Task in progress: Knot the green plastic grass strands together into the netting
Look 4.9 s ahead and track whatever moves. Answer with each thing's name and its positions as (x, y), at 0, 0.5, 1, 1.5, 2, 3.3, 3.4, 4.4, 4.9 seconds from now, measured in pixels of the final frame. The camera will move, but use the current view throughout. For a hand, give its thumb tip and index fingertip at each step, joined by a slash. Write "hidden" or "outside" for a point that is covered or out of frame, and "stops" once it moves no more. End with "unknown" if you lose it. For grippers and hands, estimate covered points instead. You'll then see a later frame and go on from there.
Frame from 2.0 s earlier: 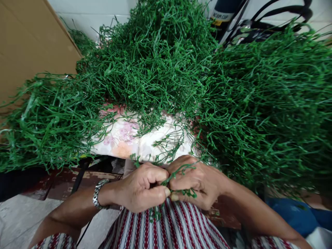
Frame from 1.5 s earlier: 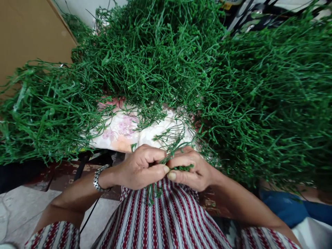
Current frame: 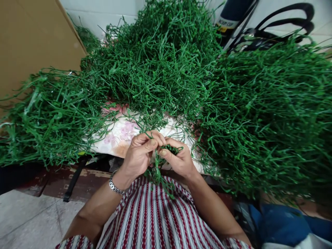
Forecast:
branched green plastic grass sprig: (157, 163) (152, 161) (148, 161) (162, 163) (167, 149) (155, 148) (155, 148) (152, 151) (153, 155)
small bunch of green grass tips: (174, 149) (188, 150) (316, 173) hidden hidden hidden hidden hidden hidden
left hand: (159, 141)/(160, 145) (155, 129)/(154, 138) (144, 123)/(143, 134) (158, 130)/(160, 139) (164, 128)/(169, 119) (152, 152)/(153, 154) (153, 152)/(153, 156) (152, 153)/(152, 156) (153, 156)/(152, 156)
right hand: (160, 151)/(162, 154) (171, 144)/(169, 145) (264, 140)/(264, 137) outside (165, 149)/(171, 148) (159, 152)/(154, 132) (158, 153)/(152, 134) (155, 155)/(154, 152) (156, 158)/(158, 161)

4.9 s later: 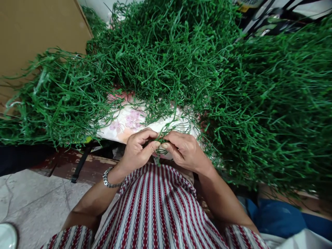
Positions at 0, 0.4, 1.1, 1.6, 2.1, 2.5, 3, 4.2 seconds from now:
branched green plastic grass sprig: (160, 141) (161, 149) (163, 156) (163, 160) (163, 151) (164, 156) (164, 167) (158, 170)
left hand: (160, 142)/(159, 142) (157, 150)/(154, 155) (163, 159)/(149, 166) (165, 164)/(145, 167) (165, 153)/(154, 161) (161, 159)/(147, 164) (165, 172)/(146, 174) (160, 170)/(149, 180)
right hand: (163, 144)/(165, 147) (163, 152)/(165, 155) (164, 161)/(170, 163) (166, 166)/(171, 170) (166, 160)/(163, 148) (163, 164)/(163, 161) (169, 175)/(171, 176) (165, 172)/(165, 174)

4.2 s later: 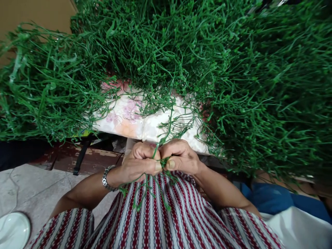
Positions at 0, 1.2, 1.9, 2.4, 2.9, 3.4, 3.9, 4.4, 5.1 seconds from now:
branched green plastic grass sprig: (160, 163) (166, 123) (167, 135) (161, 153) (160, 156) (152, 156) (150, 144) (157, 145) (157, 141)
left hand: (162, 163)/(150, 173) (178, 123)/(183, 123) (175, 127)/(180, 132) (166, 124)/(165, 142) (166, 128)/(152, 148) (149, 118)/(144, 139) (150, 118)/(148, 137) (157, 112)/(161, 127) (161, 129)/(163, 131)
right hand: (168, 165)/(167, 166) (192, 139)/(192, 127) (170, 139)/(163, 137) (169, 147)/(173, 154) (170, 156)/(171, 164) (186, 151)/(182, 160) (166, 148)/(160, 150) (154, 155)/(163, 161) (179, 136)/(169, 133)

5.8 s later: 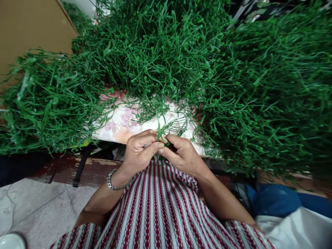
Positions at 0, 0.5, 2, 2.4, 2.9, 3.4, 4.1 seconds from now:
branched green plastic grass sprig: (160, 140) (153, 151) (141, 134) (84, 114) (140, 122) (147, 123) (148, 133)
left hand: (164, 144)/(168, 144) (150, 135)/(154, 147) (143, 125)/(145, 135) (100, 113)/(109, 131) (141, 119)/(148, 121) (151, 125)/(158, 126) (147, 126)/(151, 135)
right hand: (156, 150)/(167, 151) (163, 154)/(167, 161) (152, 154)/(159, 162) (161, 169)/(173, 178) unknown

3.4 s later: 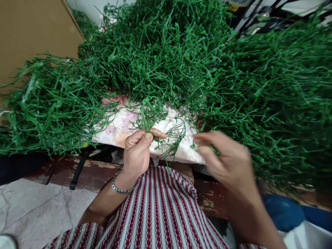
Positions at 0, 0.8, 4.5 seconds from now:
branched green plastic grass sprig: (149, 130) (149, 139) hidden
left hand: (152, 132)/(159, 134) (149, 133)/(152, 141) unknown
right hand: (186, 150)/(183, 141) (164, 152)/(167, 162) (173, 113)/(166, 107)

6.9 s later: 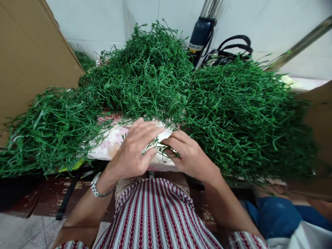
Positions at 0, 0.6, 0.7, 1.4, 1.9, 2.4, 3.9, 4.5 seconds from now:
bunch of thin green grass strands: (162, 147) (158, 141) (158, 142) (159, 149) (156, 151) (155, 149) (157, 157) (179, 152)
left hand: (154, 145)/(165, 128) (144, 147)/(149, 143) (146, 147)/(152, 141) (151, 151)/(157, 147) (148, 156)/(148, 155) (146, 152)/(153, 146) (153, 161)/(155, 164) (153, 143)/(153, 145)
right hand: (168, 148)/(161, 143) (176, 141)/(174, 139) (173, 143)/(171, 141) (163, 154)/(159, 139) (164, 153)/(163, 138) (162, 155)/(159, 143) (163, 160)/(158, 162) (179, 148)/(173, 148)

